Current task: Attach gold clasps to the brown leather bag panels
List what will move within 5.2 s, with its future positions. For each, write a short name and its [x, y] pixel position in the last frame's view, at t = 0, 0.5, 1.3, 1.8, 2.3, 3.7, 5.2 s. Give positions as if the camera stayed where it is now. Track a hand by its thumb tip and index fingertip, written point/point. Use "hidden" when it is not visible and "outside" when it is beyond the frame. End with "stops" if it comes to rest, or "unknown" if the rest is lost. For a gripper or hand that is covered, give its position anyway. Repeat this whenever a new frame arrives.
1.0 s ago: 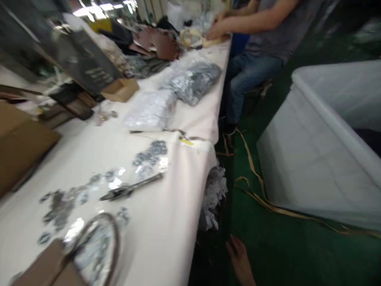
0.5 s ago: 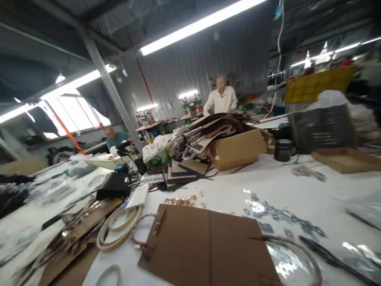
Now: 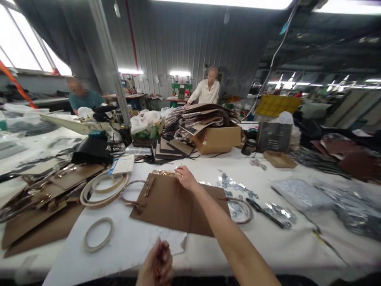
brown leather bag panel with handles: [182, 205] [182, 205] [185, 207] [171, 201] [163, 204] [176, 221] [175, 229]
gold turn-lock clasp: hidden [130, 249] [175, 224] [150, 215] [135, 215] [141, 226] [138, 232]
right hand: [176, 174]/[174, 172] [134, 244]/[135, 234] [175, 226]/[176, 219] [151, 220]/[152, 213] [139, 219]/[135, 213] [144, 230]/[143, 225] [144, 231]/[136, 235]

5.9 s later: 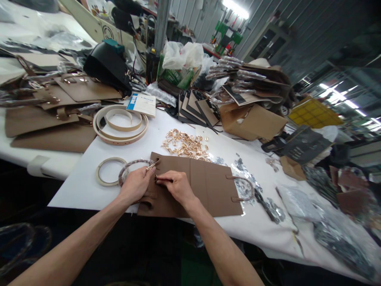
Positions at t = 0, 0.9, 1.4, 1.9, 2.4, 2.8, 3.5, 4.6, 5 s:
left hand: [154, 168]/[151, 178] [156, 168]/[152, 177] [155, 167]/[150, 178] [156, 168]/[152, 178] [160, 164]/[152, 172] [168, 151]/[166, 148] [163, 154]/[159, 149] [167, 152]/[159, 155] [167, 152]/[159, 155]
right hand: [160, 180]/[155, 178] [160, 182]/[156, 179] [159, 181]/[155, 182] [160, 191]/[154, 178] [159, 193]/[154, 179] [167, 179]/[163, 171] [176, 141]/[173, 141] [171, 161]/[167, 159] [169, 162]/[164, 161]

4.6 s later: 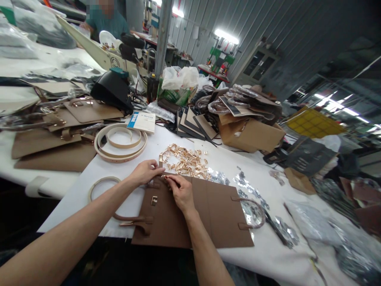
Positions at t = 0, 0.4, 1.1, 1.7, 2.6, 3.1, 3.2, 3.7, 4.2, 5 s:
small gold strap clasp: [164, 177] [163, 179] [158, 178] stops
small gold strap clasp: hidden hidden hidden hidden hidden [172, 159] [176, 155] [157, 217] [150, 221] [148, 222]
left hand: [165, 169]/[157, 172] [165, 169]/[157, 173] [164, 170]/[157, 174] [161, 170]/[157, 172] [136, 242]/[130, 221] [144, 229]/[146, 222] [145, 227]/[148, 222] [150, 262]/[158, 263] [144, 278]/[151, 280] [142, 228]/[139, 225]
right hand: [169, 179]/[165, 177] [167, 180]/[162, 179] [162, 185]/[159, 184] [178, 161]/[175, 160] [165, 168]/[166, 168] [171, 162]/[170, 161] [175, 158]/[174, 156] [159, 222]/[154, 216] [153, 223]/[151, 225] [152, 224]/[148, 224]

